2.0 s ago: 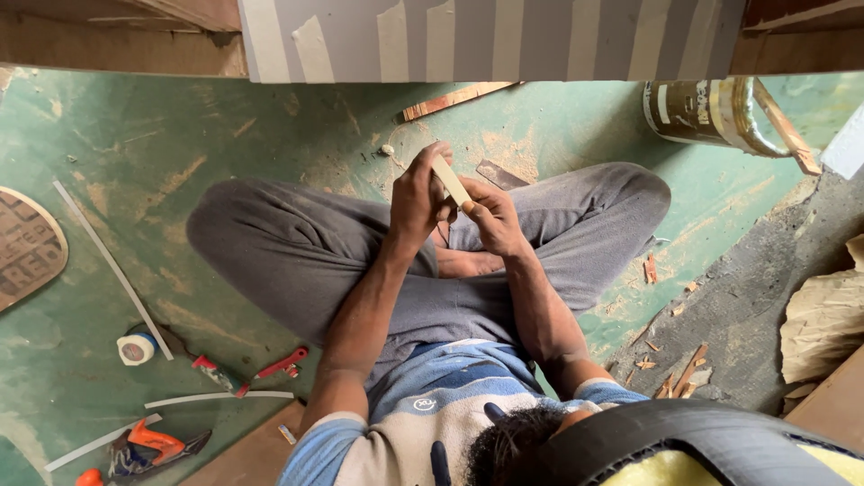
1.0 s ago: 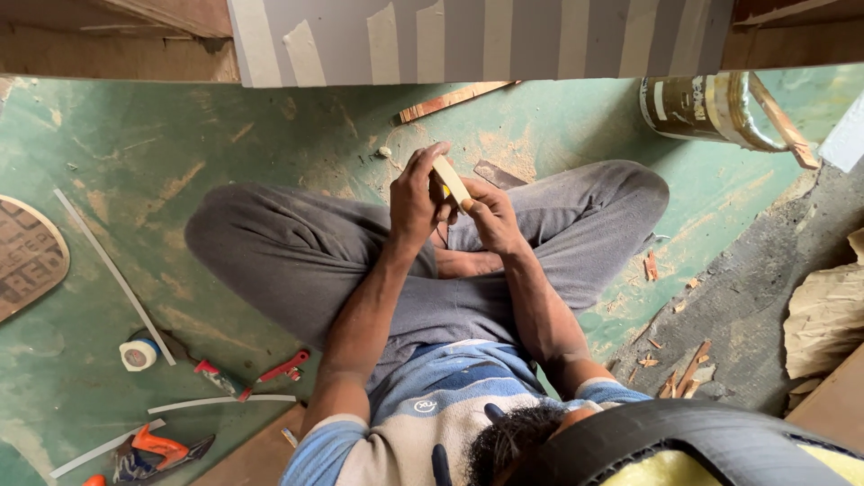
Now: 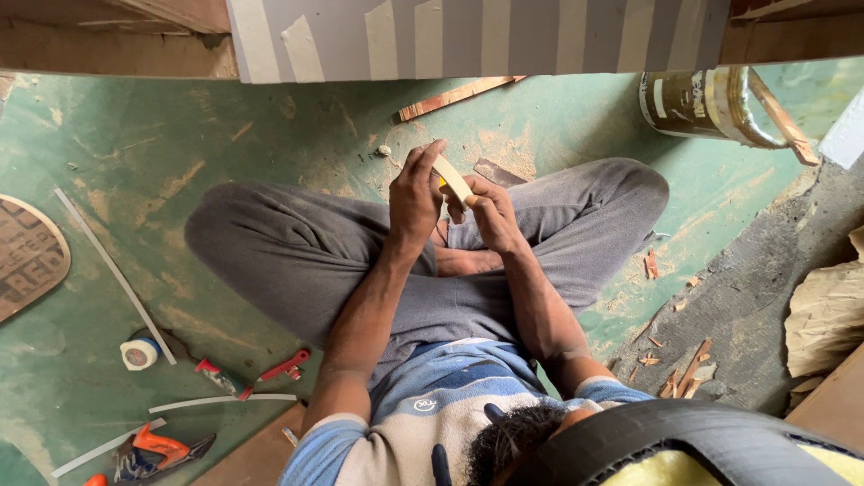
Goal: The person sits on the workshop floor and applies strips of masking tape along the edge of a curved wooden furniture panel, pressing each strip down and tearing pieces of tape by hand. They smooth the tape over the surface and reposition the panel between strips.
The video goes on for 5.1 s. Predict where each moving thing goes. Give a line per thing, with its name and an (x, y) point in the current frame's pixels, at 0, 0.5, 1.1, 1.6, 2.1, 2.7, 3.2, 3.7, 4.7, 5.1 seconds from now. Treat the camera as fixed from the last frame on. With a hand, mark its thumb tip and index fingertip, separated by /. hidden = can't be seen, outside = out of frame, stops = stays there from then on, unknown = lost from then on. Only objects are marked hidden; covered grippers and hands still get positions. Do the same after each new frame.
masking tape roll: (451, 181) (450, 182) (453, 182) (455, 177) (470, 185) (469, 191) (535, 184) (531, 53) (529, 64) (481, 136)
left hand: (433, 170)/(441, 141) (433, 169)/(441, 142) (435, 167)/(442, 138) (442, 180)/(444, 157) (460, 202)/(455, 193) (468, 205)/(464, 192) (576, 88)/(594, 55) outside outside outside
right hand: (468, 196)/(445, 193) (473, 193)/(446, 189) (474, 198)/(447, 186) (466, 201)/(445, 172) (459, 215)/(442, 190) (464, 221)/(452, 181) (539, 219)/(507, 203) (553, 66)/(513, 72) (558, 48)/(525, 70) (495, 120)/(475, 130)

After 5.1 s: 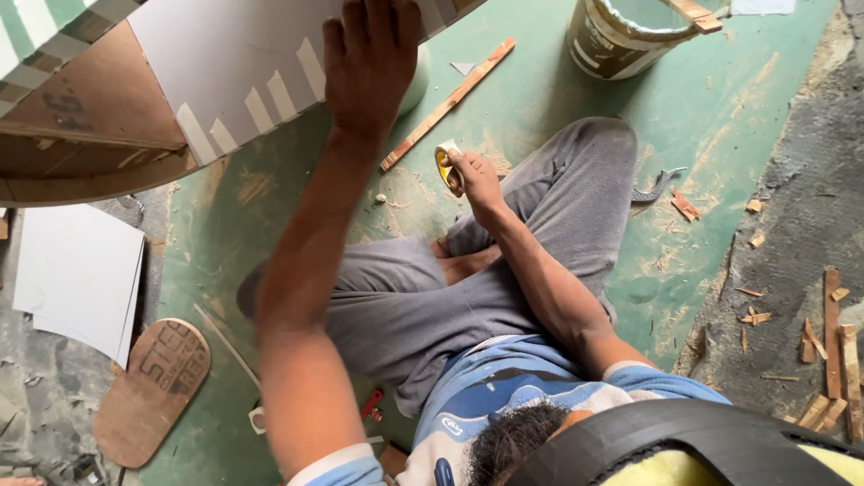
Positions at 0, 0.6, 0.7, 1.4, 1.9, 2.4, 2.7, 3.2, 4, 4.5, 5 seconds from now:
masking tape roll: (450, 169) (456, 148) (448, 151) (386, 190) (360, 183) (356, 88) (373, 97) (378, 86) (424, 65) outside outside
green oval wooden cabinet shell: (263, 40) (263, 40) (263, 40) (263, 40) (263, 40) (263, 40) (263, 40) (263, 40) (266, 1) outside outside
left hand: (390, 16)/outside (398, 121)/(382, 86) (418, 161)/(402, 130) (359, 167)/(350, 165) (206, 162)/(206, 158) (207, 108)/(204, 78) (200, 119)/(202, 76) (159, 187)/(158, 113) (221, 132)/(222, 111) (218, 133)/(216, 113) (204, 140)/(160, 130)
right hand: (452, 151)/(443, 166) (454, 169)/(443, 155) (447, 177)/(435, 163) (394, 211)/(386, 201) (359, 218)/(364, 207) (366, 122)/(350, 103) (375, 119)/(364, 97) (374, 114)/(363, 86) (420, 77)/(434, 66) outside outside

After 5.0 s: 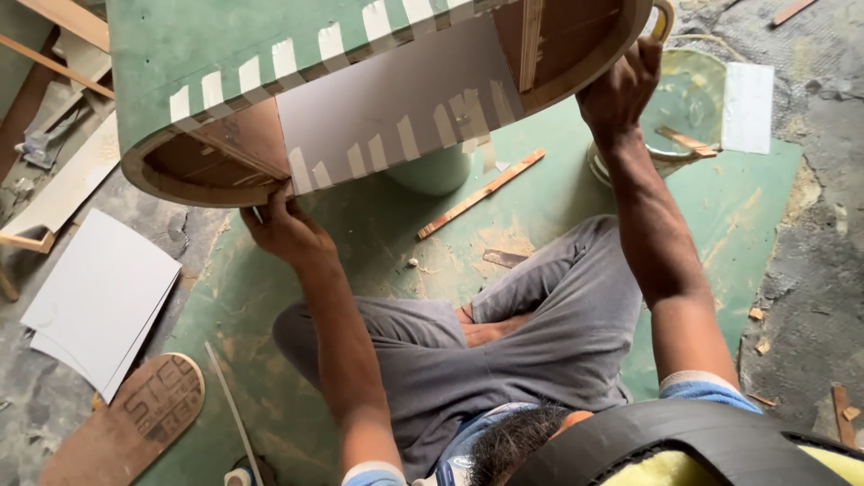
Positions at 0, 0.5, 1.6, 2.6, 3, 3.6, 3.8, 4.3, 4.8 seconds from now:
masking tape roll: (659, 22) outside outside (645, 20) (639, 133) (501, 214) (488, 200) hidden hidden
green oval wooden cabinet shell: (378, 61) (350, 42) (336, 23) (347, 41) (353, 50) stops
left hand: (278, 190)/(244, 180) (266, 200)/(253, 190) (525, 79)/(521, 68) (561, 62)/(537, 46) (577, 95)/(581, 71) (501, 205)/(494, 196) (472, 118)/(460, 113) (468, 97)/(468, 53) (478, 86)/(470, 66)
right hand: (555, 34)/(562, 41) (580, 34)/(598, 41) (587, 31)/(600, 44) (640, 13)/(621, 52) (654, 157)/(622, 157) (491, 236)/(488, 232) (499, 206)/(476, 216) (475, 113)/(465, 134) (468, 91)/(464, 80)

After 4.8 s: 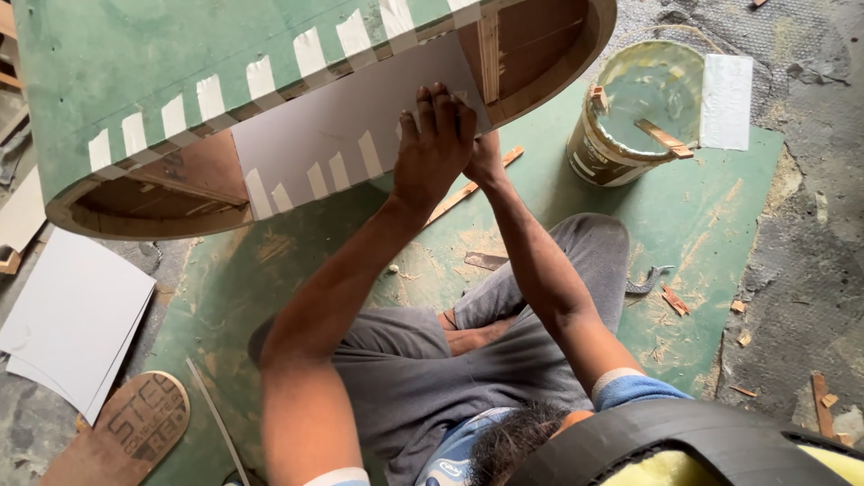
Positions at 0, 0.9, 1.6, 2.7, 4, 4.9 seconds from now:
masking tape roll: hidden (531, 156) (575, 143) (507, 226) (476, 227) (458, 226)
green oval wooden cabinet shell: (321, 74) (311, 68) (289, 80) (336, 65) (370, 77) (360, 47)
left hand: (459, 118)/(449, 99) (479, 189)/(465, 158) (456, 135)/(462, 116) (425, 156)/(432, 143) (292, 219)/(314, 214) (350, 216)/(353, 211)
right hand: (449, 118)/(444, 106) (551, 128)/(538, 115) (571, 126)/(565, 107) (508, 211)/(504, 209) (477, 231)/(483, 224) (468, 221)/(475, 204)

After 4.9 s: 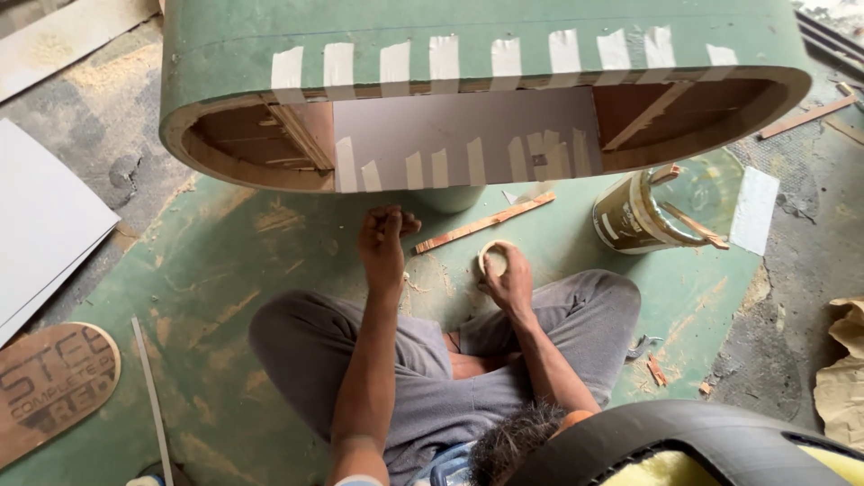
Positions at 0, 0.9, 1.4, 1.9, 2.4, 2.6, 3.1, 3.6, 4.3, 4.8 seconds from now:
masking tape roll: (497, 259) (520, 322) stops
green oval wooden cabinet shell: (473, 65) (482, 42) outside (426, 16) (421, 7) (406, 14) (440, 66) (440, 92) (412, 57) (390, 41)
left hand: (392, 213)/(395, 210) (268, 188)/(186, 164) (161, 60)/(97, 24) (176, 53)/(101, 23) (349, 149)/(320, 81) (369, 121)/(335, 65) (278, 16)/(278, 7) (141, 179)/(155, 147) (151, 122)/(179, 117) (114, 48)/(113, 33)
right hand: (486, 257)/(498, 243) (769, 150)/(787, 113) (707, 176)/(743, 141) (656, 278)/(693, 219) outside outside (735, 115)/(716, 130) (653, 283)/(693, 199) (525, 318)/(583, 218) (323, 295)/(428, 223)

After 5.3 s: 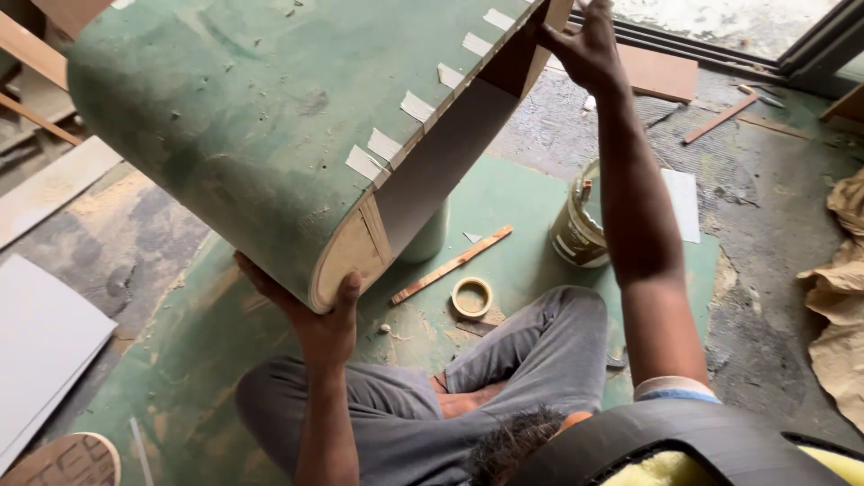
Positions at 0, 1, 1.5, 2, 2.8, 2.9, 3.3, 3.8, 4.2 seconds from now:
masking tape roll: (471, 297) (471, 297) (471, 297) (467, 283) (499, 263) (507, 246) (505, 225) (476, 204) (474, 190)
green oval wooden cabinet shell: (304, 108) (362, 121) (354, 135) stops
left hand: (354, 280)/(239, 260) (201, 264)/(173, 235) (232, 290)/(195, 267) (398, 300)/(395, 320) (503, 249)/(491, 236) (503, 212)/(493, 207) (481, 165)/(465, 139) (481, 170)/(475, 145) (468, 152)/(463, 132)
right hand: (528, 30)/outside (526, 103)/(601, 52) (529, 195)/(558, 176) (456, 313)/(462, 296) (496, 285)/(496, 269) (511, 268)/(500, 256) (509, 222)/(493, 229) (476, 181)/(467, 196) (466, 162)/(464, 185)

